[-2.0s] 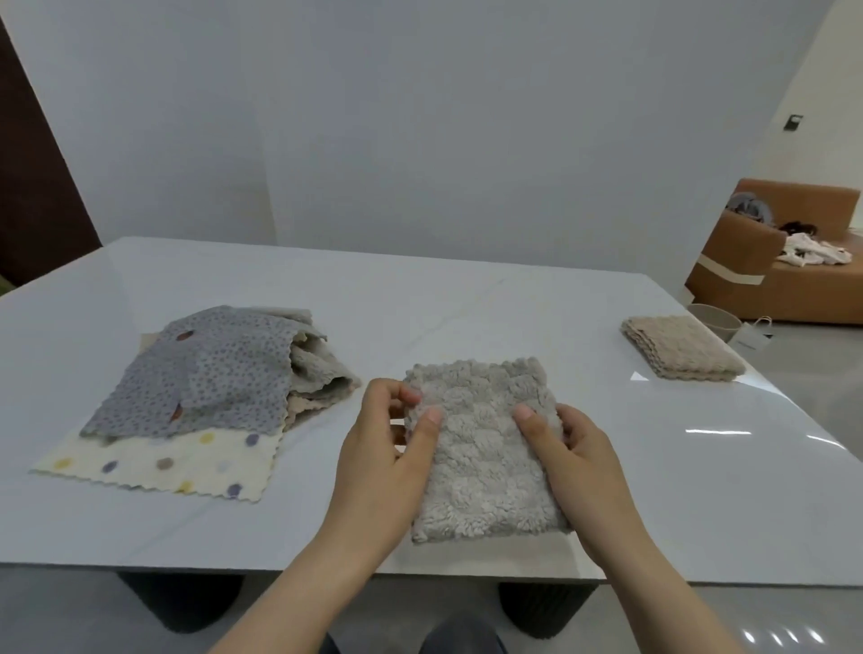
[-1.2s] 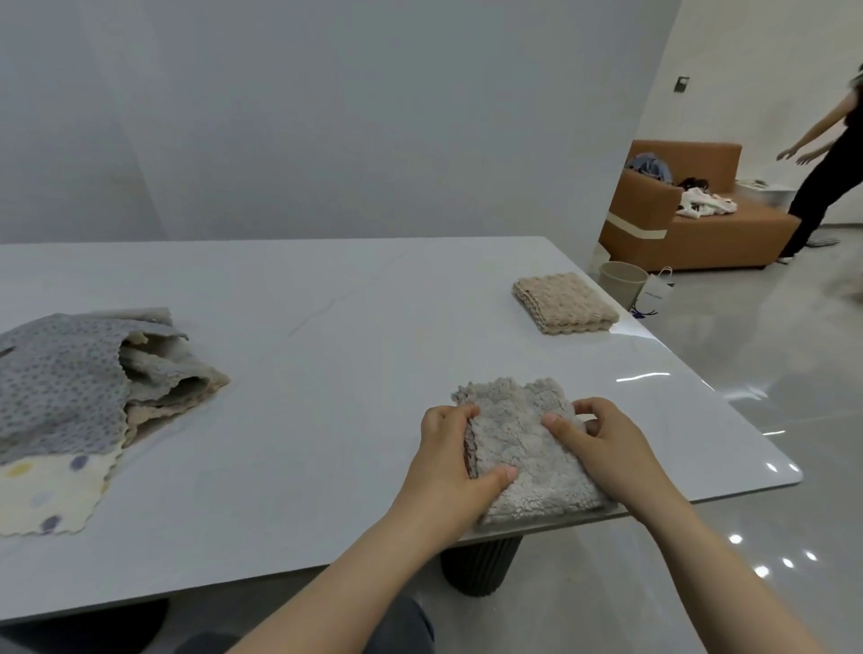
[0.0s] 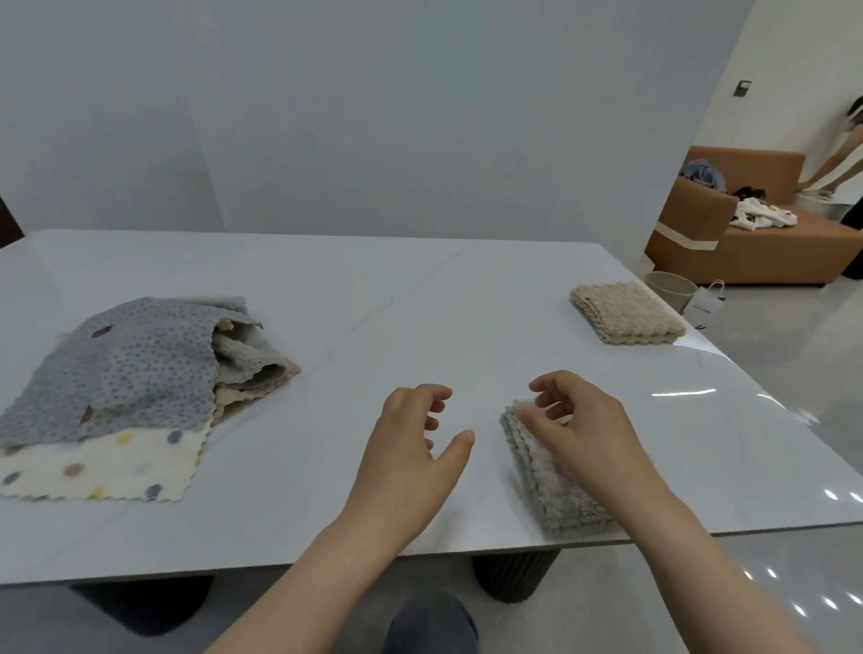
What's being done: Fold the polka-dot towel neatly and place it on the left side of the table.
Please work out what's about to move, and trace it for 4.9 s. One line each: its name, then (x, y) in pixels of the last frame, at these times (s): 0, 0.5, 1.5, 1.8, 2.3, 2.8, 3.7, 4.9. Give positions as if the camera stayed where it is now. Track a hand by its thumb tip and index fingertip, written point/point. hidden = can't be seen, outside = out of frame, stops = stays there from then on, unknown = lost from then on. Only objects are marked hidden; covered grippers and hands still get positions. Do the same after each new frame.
gray speckled cloth: (128, 369) (128, 369) (128, 369) (128, 369) (133, 364) (111, 351) (108, 347) (135, 435)
left hand: (469, 423)/(456, 380) (275, 432)/(266, 392) (87, 464)/(82, 429) (126, 461)/(116, 420) (102, 434)/(88, 389) (57, 410)/(73, 411) outside outside/(15, 309)
right hand: (519, 403)/(528, 386) (349, 411)/(356, 392) (169, 434)/(171, 413) (216, 392)/(217, 372) (172, 407)/(173, 414) (148, 347)/(149, 372) (47, 218)/(41, 161) (112, 343)/(63, 307)

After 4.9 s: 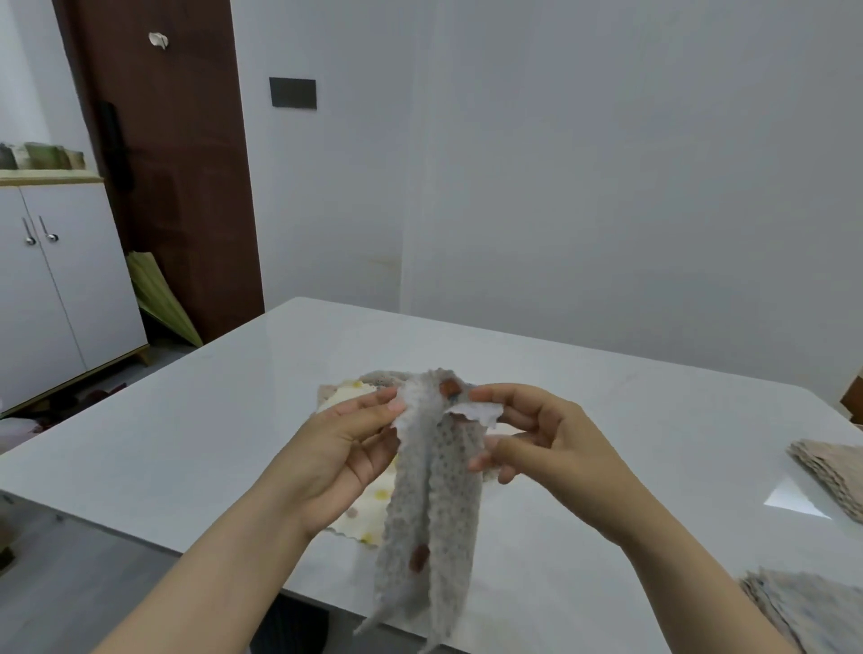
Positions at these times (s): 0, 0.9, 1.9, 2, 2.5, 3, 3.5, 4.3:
gray speckled cloth: (431, 502) (432, 531) (431, 546) (431, 546) (423, 505) (422, 491) (415, 506) (459, 525)
left hand: (399, 408)/(405, 390) (421, 431)/(420, 424) (442, 441)/(453, 430) (440, 441)/(450, 432) (400, 399)/(413, 399) (385, 384)/(398, 384) (428, 396)/(415, 389) (440, 474)/(433, 469)
right hand: (489, 437)/(466, 404) (448, 439)/(448, 452) (452, 432)/(457, 450) (450, 432)/(456, 451) (493, 440)/(500, 443) (496, 419)/(496, 433) (461, 420)/(454, 384) (469, 411)/(472, 422)

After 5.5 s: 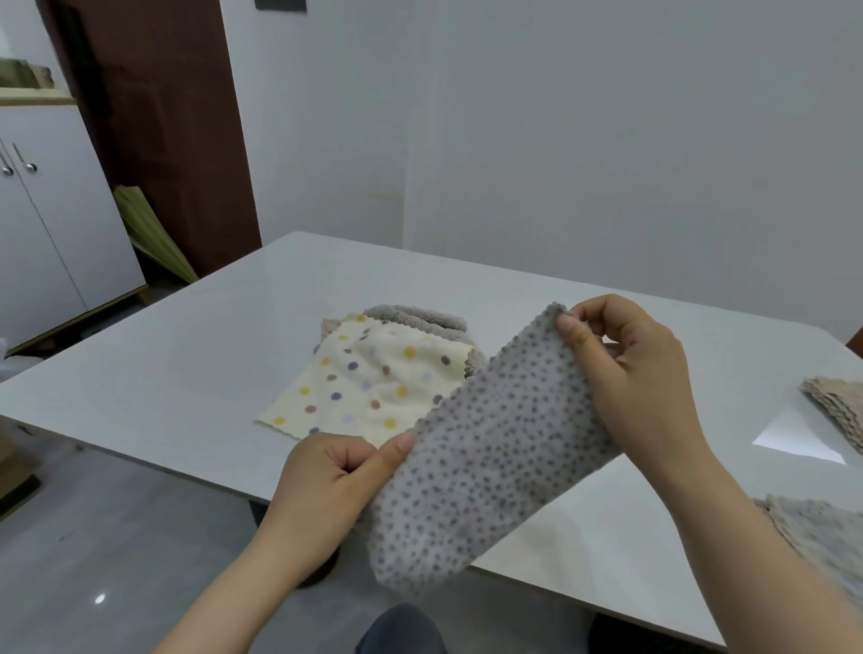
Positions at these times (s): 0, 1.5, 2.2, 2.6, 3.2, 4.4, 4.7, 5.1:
gray speckled cloth: (492, 452) (469, 487) (432, 498) (417, 503) (410, 503) (388, 504) (383, 509) (393, 500)
left hand: (410, 432)/(343, 491) (336, 434)/(337, 427) (410, 460)/(407, 440) (397, 468)/(408, 450) (372, 452)/(386, 435) (355, 456)/(355, 429) (346, 459)/(357, 465) (360, 473)/(365, 429)
right hand: (565, 315)/(563, 331) (577, 411)/(579, 429) (459, 462)/(462, 447) (464, 482)/(432, 446) (409, 453)/(422, 455) (417, 453)/(435, 459) (430, 466)/(452, 472) (428, 451)/(439, 436)

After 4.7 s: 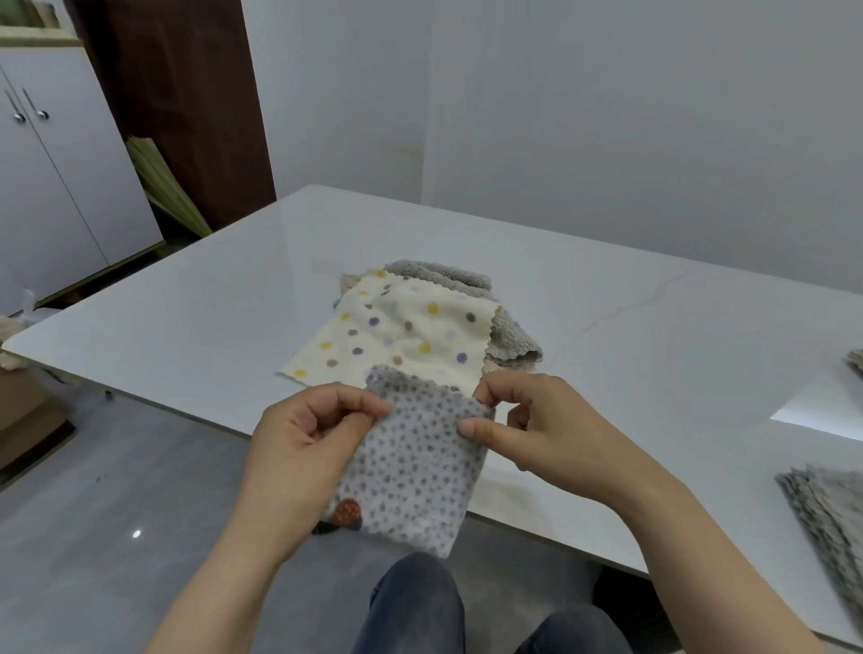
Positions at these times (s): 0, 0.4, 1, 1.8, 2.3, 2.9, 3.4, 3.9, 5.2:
gray speckled cloth: (411, 461) (421, 453) (302, 439) (307, 364) (349, 345) (362, 396) (356, 402) (379, 407) (379, 407)
cream polka-dot cloth: (399, 330) (399, 330) (399, 330) (398, 295) (412, 278) (410, 292) (410, 292) (410, 292) (437, 260)
gray fluffy towel: (472, 289) (472, 289) (472, 289) (442, 245) (463, 230) stops
beige textured towel: (348, 282) (348, 282) (348, 282) (491, 327) (500, 309) stops
left hand: (372, 410)/(384, 416) (387, 425)/(393, 380) (302, 433)/(296, 389) (304, 370)/(300, 332) (345, 350)/(344, 316) (349, 379)/(350, 344) (339, 387)/(335, 353) (327, 380)/(325, 364) (384, 279)/(390, 292)
right hand: (459, 420)/(482, 427) (457, 405)/(469, 391) (422, 420)/(406, 399) (387, 340)/(383, 318) (412, 312)/(416, 296) (399, 382)/(403, 373) (395, 381)/(418, 360) (421, 368)/(431, 355) (483, 284)/(480, 284)

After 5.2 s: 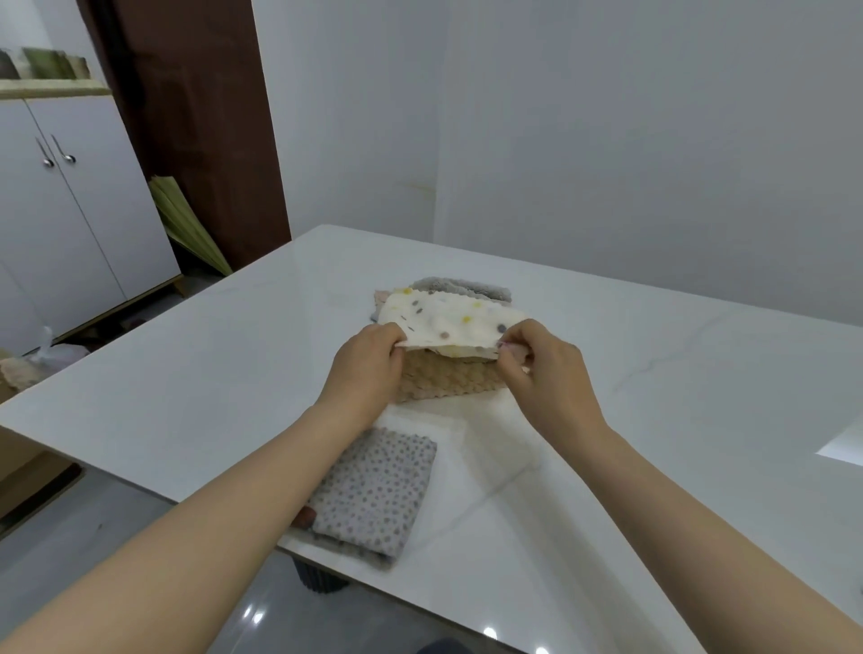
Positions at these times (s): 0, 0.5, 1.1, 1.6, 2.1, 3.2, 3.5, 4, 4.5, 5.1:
cream polka-dot cloth: (452, 324) (500, 355) (560, 439) (598, 426) (637, 429) (636, 422) (638, 464) (615, 514) (610, 508) (579, 516)
left hand: (394, 342)/(400, 356) (451, 285)/(449, 311) (474, 372)/(443, 387) (548, 348)/(543, 371) (619, 288)/(645, 305) (521, 303)/(496, 283) (576, 306)/(564, 299) (591, 345)/(601, 341) (594, 343)/(579, 341) (546, 364)/(553, 364)
right hand: (504, 351)/(500, 351) (577, 278)/(572, 296) (717, 345)/(734, 406) (700, 375)/(731, 318) (642, 432)/(644, 418) (831, 358)/(813, 354) (816, 356)/(784, 347) (694, 384)/(687, 401) (677, 372)/(677, 393) (627, 385)/(626, 392)

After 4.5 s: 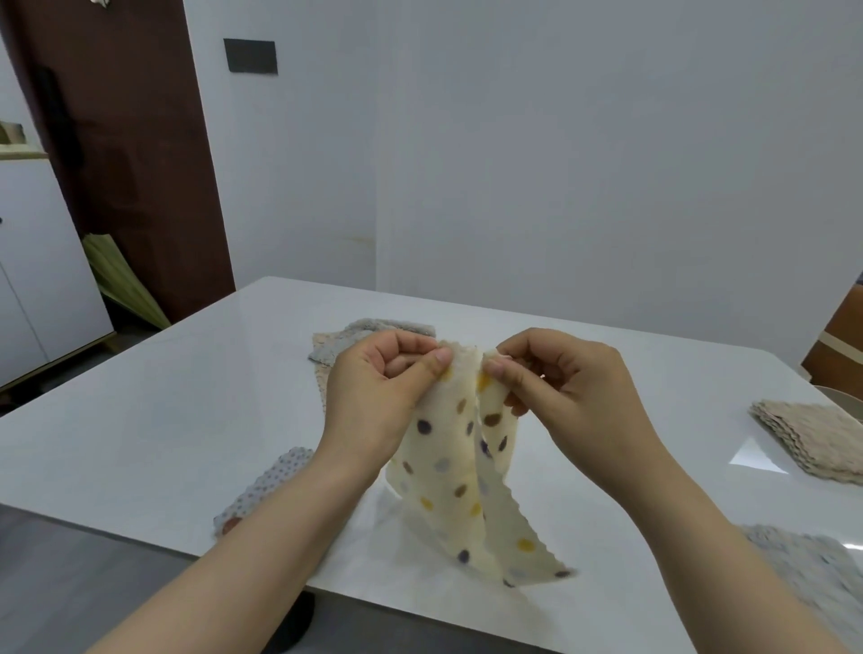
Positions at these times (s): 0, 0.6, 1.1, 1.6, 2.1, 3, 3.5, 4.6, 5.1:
cream polka-dot cloth: (456, 461) (435, 468) (435, 481) (438, 489) (437, 492) (415, 473) (425, 466) (470, 505) (476, 534)
left hand: (447, 350)/(440, 350) (415, 368)/(421, 367) (427, 382)/(432, 385) (431, 387)/(439, 391) (426, 383)/(439, 394) (388, 370)/(388, 385) (378, 347)/(388, 358) (427, 446)/(421, 446) (425, 564)/(419, 570)
right hand: (492, 363)/(493, 377) (462, 374)/(459, 378) (457, 376)/(453, 383) (454, 384)/(453, 392) (445, 386)/(447, 394) (458, 401)/(461, 399) (484, 385)/(483, 388) (539, 409)/(538, 418) (514, 522)/(508, 516)

